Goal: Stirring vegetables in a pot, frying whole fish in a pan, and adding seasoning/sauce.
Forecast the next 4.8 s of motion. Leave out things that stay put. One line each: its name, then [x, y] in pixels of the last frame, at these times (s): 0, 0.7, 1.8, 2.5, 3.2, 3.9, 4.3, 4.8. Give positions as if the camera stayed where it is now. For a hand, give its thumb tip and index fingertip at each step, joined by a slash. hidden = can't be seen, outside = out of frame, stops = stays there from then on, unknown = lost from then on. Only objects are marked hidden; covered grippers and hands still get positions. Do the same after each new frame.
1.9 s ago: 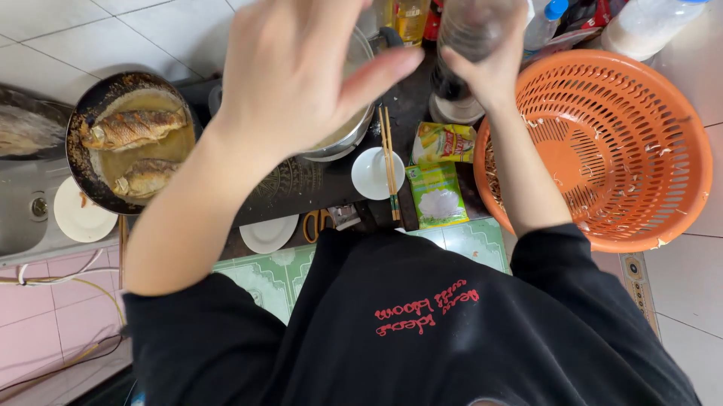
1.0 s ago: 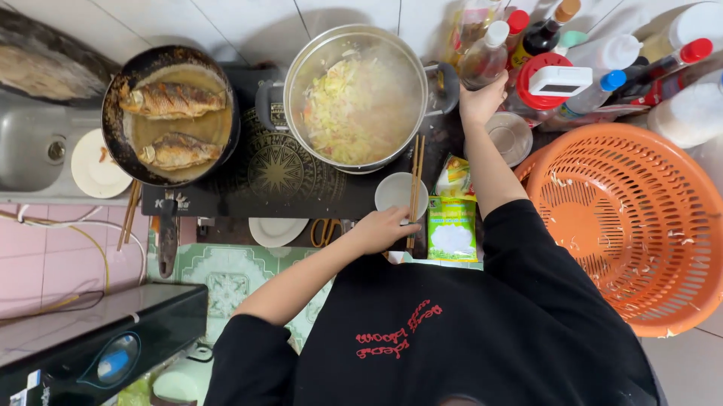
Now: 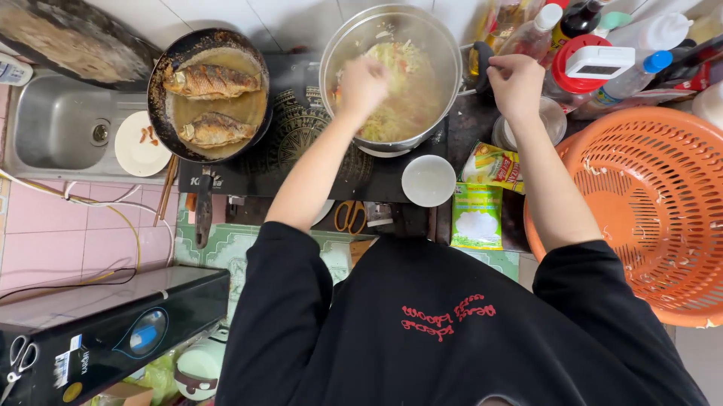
wooden chopsticks with green ends: [392, 118] [330, 42] [370, 77] [343, 49] [357, 68] [375, 92] [367, 15] [395, 87]
left hand: [382, 72]/[384, 73] [349, 43]/[348, 52] [375, 67]/[370, 82] [360, 54]/[355, 57] [381, 51]/[371, 56] [387, 97]/[385, 99] [383, 24]/[377, 31] [404, 87]/[400, 90]

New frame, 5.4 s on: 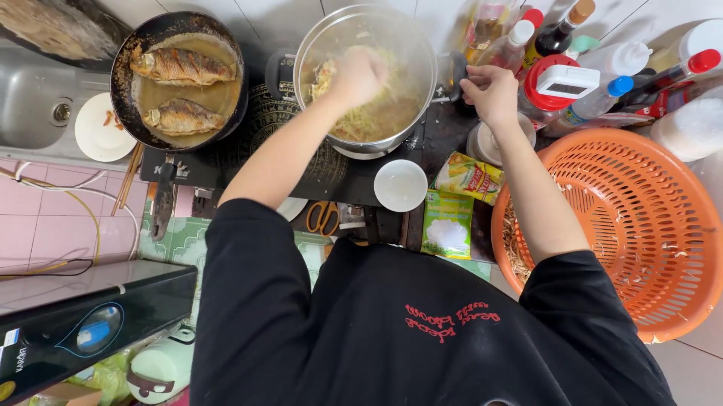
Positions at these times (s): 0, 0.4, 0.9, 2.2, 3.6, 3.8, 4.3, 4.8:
wooden chopsticks with green ends: [369, 89] [359, 81] [377, 58] [340, 71] [375, 94] [382, 41] [353, 94] [372, 44]
left hand: [378, 62]/[370, 79] [370, 80]/[364, 83] [384, 61]/[381, 73] [354, 77]/[354, 76] [392, 99]/[390, 100] [400, 58]/[394, 55] [373, 105]/[370, 108] [382, 57]/[382, 59]

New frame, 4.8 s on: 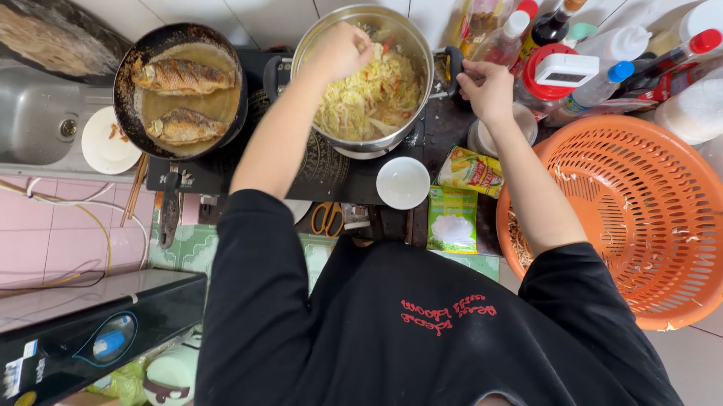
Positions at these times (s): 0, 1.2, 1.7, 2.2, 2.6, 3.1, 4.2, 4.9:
wooden chopsticks with green ends: [363, 45] [322, 156] [329, 175] [234, 380] outside outside outside outside
small white bowl: [402, 183] [402, 183] [422, 196] [463, 231] outside outside outside outside
steel electric kettle with black handle: hidden hidden hidden hidden hidden hidden [126, 399] outside
left hand: [374, 58]/[374, 59] [336, 132]/[333, 138] [316, 177]/[322, 172] outside/[230, 405] outside outside outside outside
right hand: [460, 78]/[464, 62] [438, 170]/[455, 152] [449, 195]/[450, 187] [507, 220]/[498, 201] [362, 367]/[352, 336] outside [127, 386]/[124, 368] [120, 405]/[124, 378]

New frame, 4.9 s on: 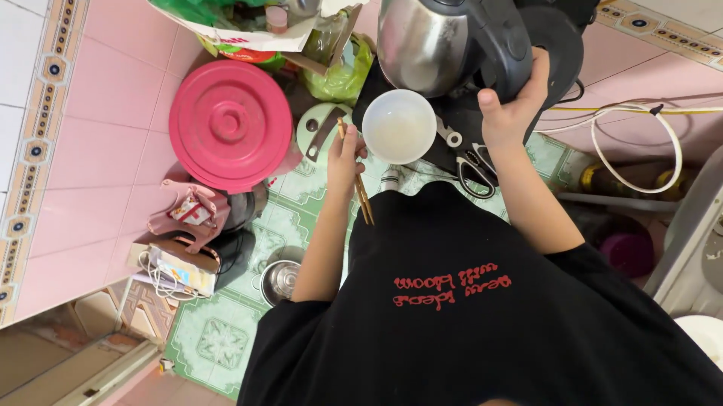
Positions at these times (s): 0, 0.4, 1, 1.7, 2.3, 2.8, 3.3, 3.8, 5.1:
wooden chopsticks with green ends: [356, 175] [266, 168] [294, 181] [283, 183] [274, 169] [271, 148] [252, 159] [246, 150] [402, 52]
small white bowl: [399, 126] [399, 126] [399, 126] [399, 126] [399, 126] [399, 126] [390, 111] outside outside
steel electric kettle with black handle: [435, 36] [475, 26] [460, 13] [504, 4] [596, 14] outside stops
left hand: [352, 127]/[356, 128] [288, 164]/[274, 156] [312, 184]/[301, 172] [303, 183]/[293, 172] [301, 154]/[294, 150] [288, 149]/[280, 144] [279, 134]/[273, 127] [289, 113]/[282, 102] [428, 62]/[419, 68]
right hand: [486, 98]/[511, 63] [524, 100]/[546, 61] [507, 63]/[517, 64] [588, 42]/[618, 21] [665, 48]/[686, 31] [614, 70]/[647, 61] [424, 115]/[423, 110] [420, 50]/[426, 55] [458, 65]/[445, 69]

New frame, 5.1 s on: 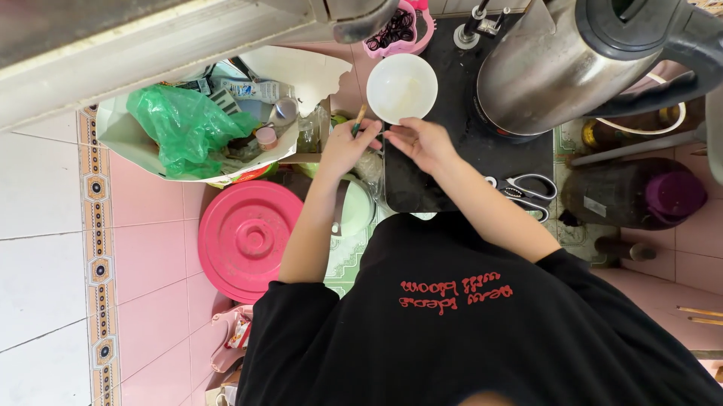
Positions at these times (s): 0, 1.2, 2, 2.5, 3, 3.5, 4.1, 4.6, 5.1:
small white bowl: [402, 89] [393, 65] [388, 41] [397, 30] [400, 35] [391, 43] [373, 51] [361, 51] [361, 59]
left hand: [378, 129]/[375, 131] [352, 62]/[358, 63] [358, 46]/[359, 46] [363, 37]/[363, 46] [366, 37]/[365, 46] [359, 44]/[361, 53] [342, 47]/[348, 57] [337, 48]/[342, 63] [337, 52]/[339, 63]
right hand: [407, 119]/[400, 122] [439, 73]/[461, 55] [424, 92]/[443, 69] [423, 97]/[442, 81] [401, 102]/[420, 82] [401, 82]/[427, 73] [393, 84]/[421, 74] [392, 82]/[432, 70] [399, 78]/[438, 62]

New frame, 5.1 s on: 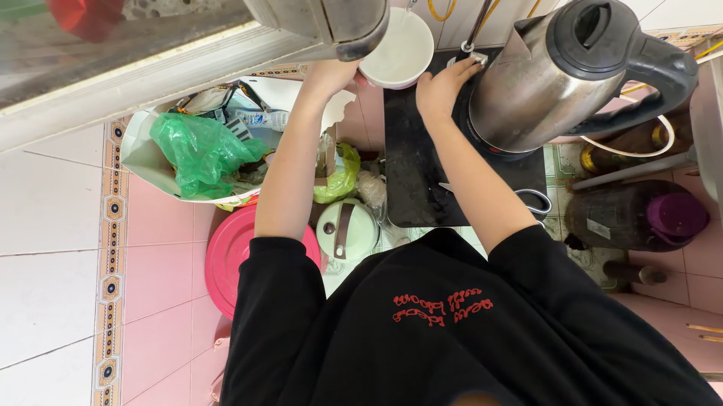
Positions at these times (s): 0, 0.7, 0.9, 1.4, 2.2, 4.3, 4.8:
wooden chopsticks with green ends: hidden hidden [291, 47] [451, 133] outside hidden hidden
small white bowl: [398, 48] [381, 62] [348, 67] [503, 177] outside hidden hidden
left hand: [369, 38]/[369, 51] [345, 61]/[344, 52] [306, 65]/[305, 64] [459, 164]/[447, 166] outside unknown
right hand: [428, 71]/[473, 58] [405, 76]/[410, 70] [408, 108]/[371, 108] [541, 238]/[516, 200] outside outside outside

